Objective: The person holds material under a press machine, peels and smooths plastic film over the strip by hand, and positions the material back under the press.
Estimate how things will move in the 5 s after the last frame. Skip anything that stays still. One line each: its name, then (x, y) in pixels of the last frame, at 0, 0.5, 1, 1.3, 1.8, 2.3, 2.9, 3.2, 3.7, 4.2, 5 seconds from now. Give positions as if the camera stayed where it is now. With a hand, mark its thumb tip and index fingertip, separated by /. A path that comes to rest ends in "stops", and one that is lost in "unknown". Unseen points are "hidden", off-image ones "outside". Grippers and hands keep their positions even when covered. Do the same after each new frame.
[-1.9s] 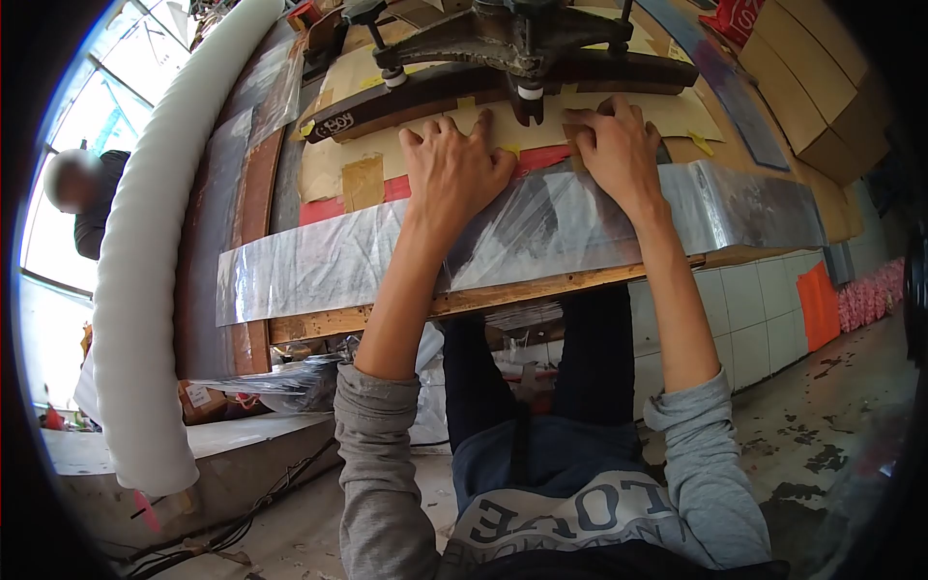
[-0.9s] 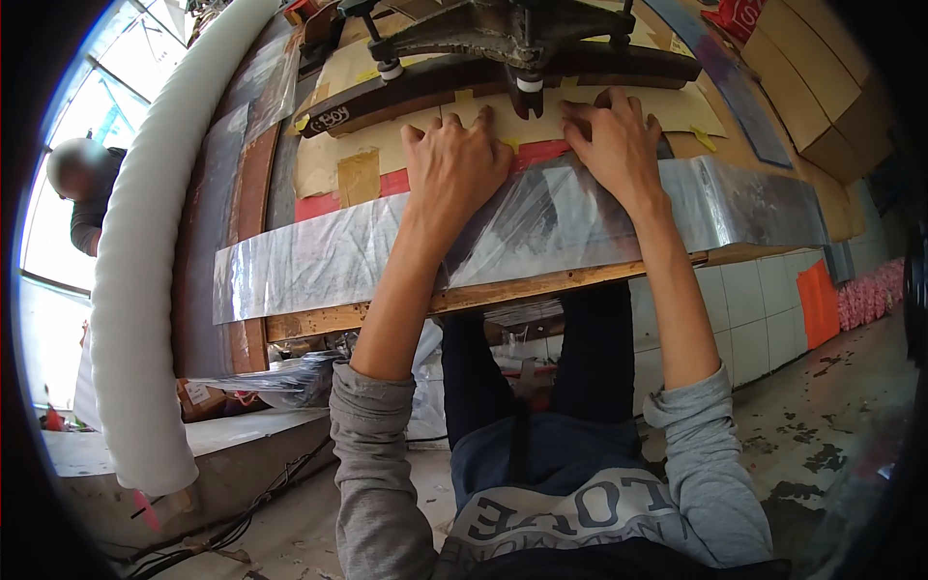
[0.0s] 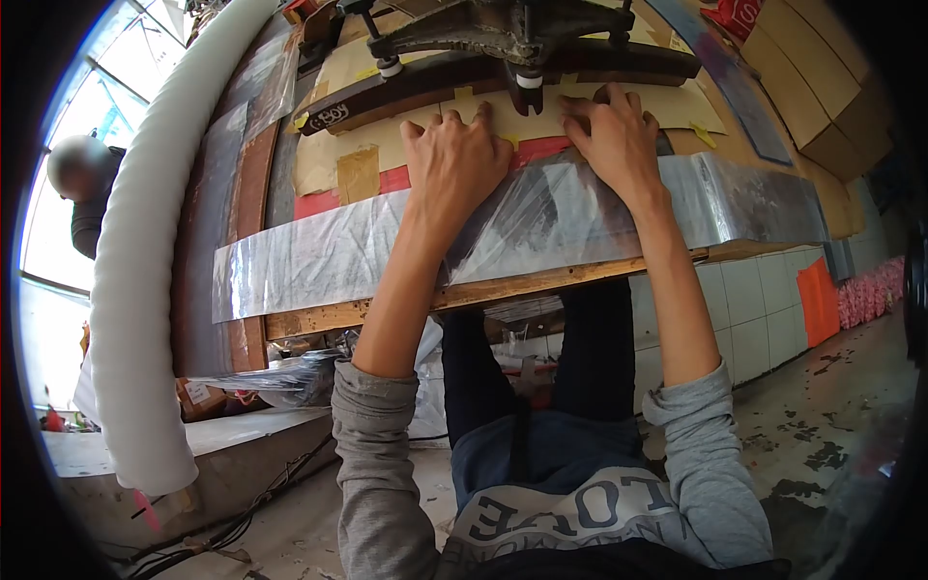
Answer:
clear plastic film strip: (528, 187) (527, 186) (526, 186) (527, 185) (525, 185) (525, 185) (525, 186) (525, 185) (532, 185) (539, 218) (540, 221)
right hand: (569, 122)/(567, 105) (570, 122)/(568, 104) (568, 121)/(568, 106) (568, 122)/(568, 104) (567, 120)/(566, 103) (569, 122)/(567, 105) (567, 123)/(567, 105) (568, 122)/(568, 106) (571, 122)/(567, 105) (581, 177)/(578, 156) (582, 188)/(577, 163)

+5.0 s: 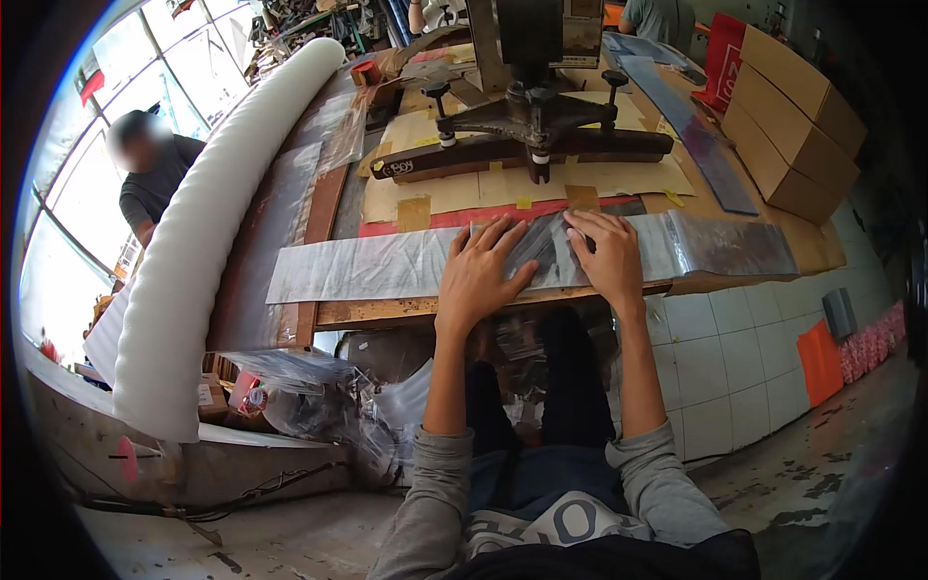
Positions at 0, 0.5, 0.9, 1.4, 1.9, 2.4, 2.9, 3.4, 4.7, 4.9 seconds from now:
clear plastic film strip: (542, 254) (543, 253) (543, 254) (543, 254) (546, 257) (537, 252) (527, 257) (525, 273) hidden hidden

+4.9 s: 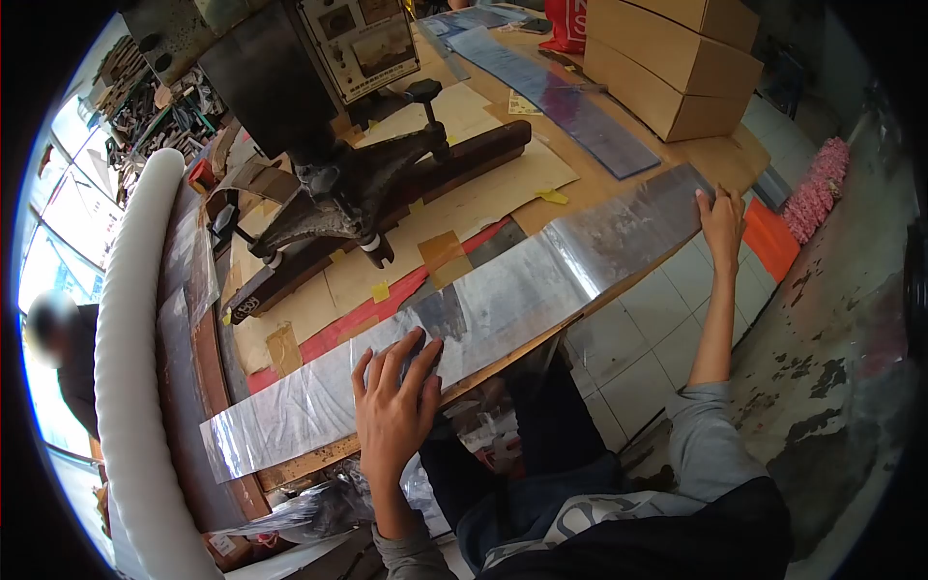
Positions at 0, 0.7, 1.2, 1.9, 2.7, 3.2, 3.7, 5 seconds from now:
right hand: (698, 192)/(716, 187) (702, 191)/(712, 188) (698, 182)/(698, 172) (699, 183)/(694, 157) (699, 179)/(693, 162) (701, 182)/(694, 162) (700, 172)/(700, 166) (695, 204)/(692, 192)

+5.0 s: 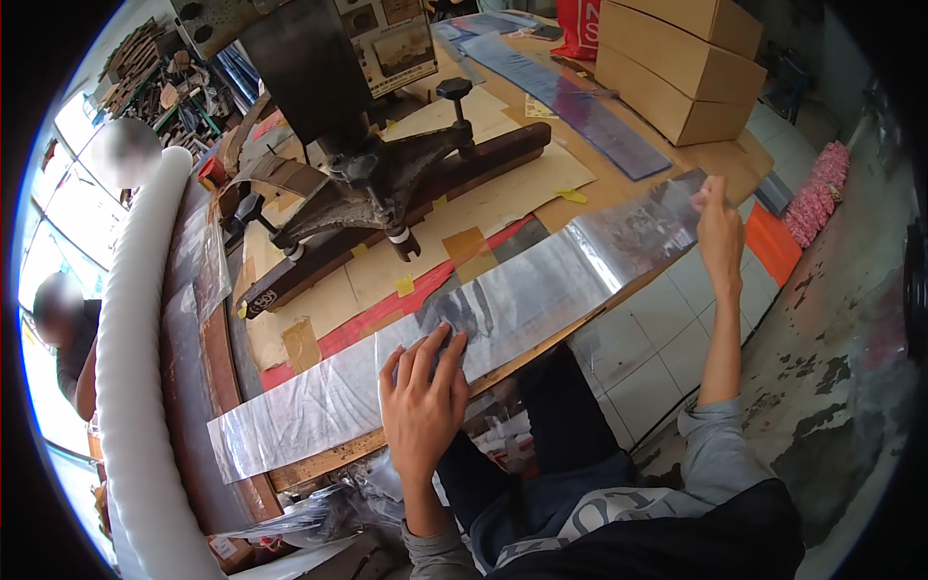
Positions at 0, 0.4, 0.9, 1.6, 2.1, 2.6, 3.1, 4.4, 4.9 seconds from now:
clear plastic film strip: (500, 304) (505, 326) (432, 341) (473, 385) (484, 390) (486, 394) (472, 372) (437, 364) (484, 353)
left hand: (452, 373)/(459, 337) (467, 389)/(440, 329) (394, 359)/(384, 357) (453, 394)/(454, 387) (455, 397)/(457, 388) (451, 394)/(454, 385) (442, 370)/(427, 350) (458, 410)/(433, 389) (477, 382)/(444, 353)
right hand: (706, 204)/(704, 192) (461, 402)/(449, 395) (396, 181)/(409, 174) (497, 379)/(494, 347) (519, 377)/(518, 352) (524, 387)/(519, 360) (493, 334)/(493, 324) (462, 356)/(461, 347) (504, 295)/(500, 285)

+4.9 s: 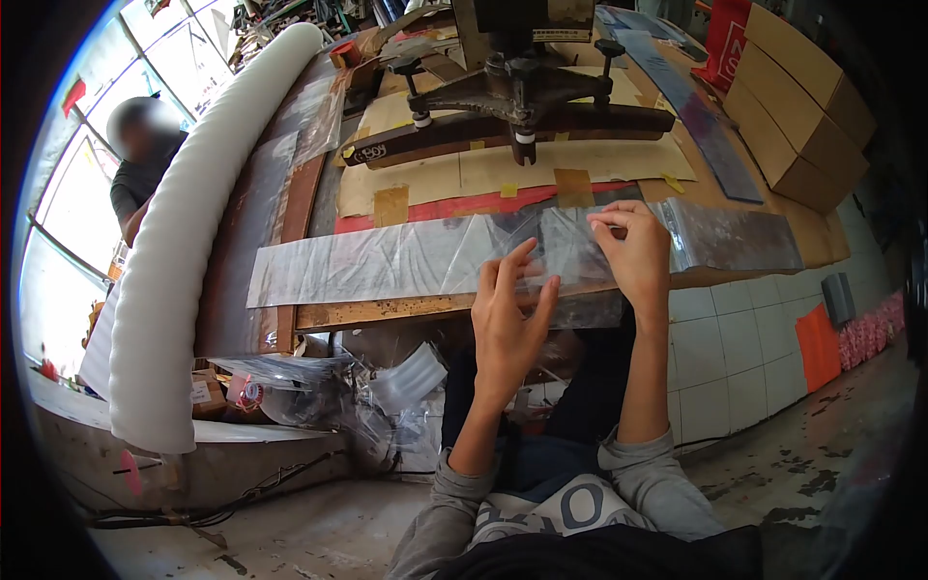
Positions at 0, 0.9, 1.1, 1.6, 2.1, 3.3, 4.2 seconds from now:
clear plastic film strip: (563, 261) (555, 253) (553, 256) (555, 258) (556, 260) (552, 261) (543, 255)
left hand: (548, 280)/(532, 241) (512, 250)/(520, 216) (510, 252)/(519, 216) (514, 254)/(520, 221) (516, 255)/(521, 223) (513, 257)/(516, 224) (509, 245)/(506, 213)
right hand: (596, 224)/(595, 215) (567, 198)/(569, 194) (568, 200)/(570, 195) (570, 202)/(571, 195) (570, 204)/(571, 195) (572, 206)/(571, 200) (570, 226)/(574, 205)

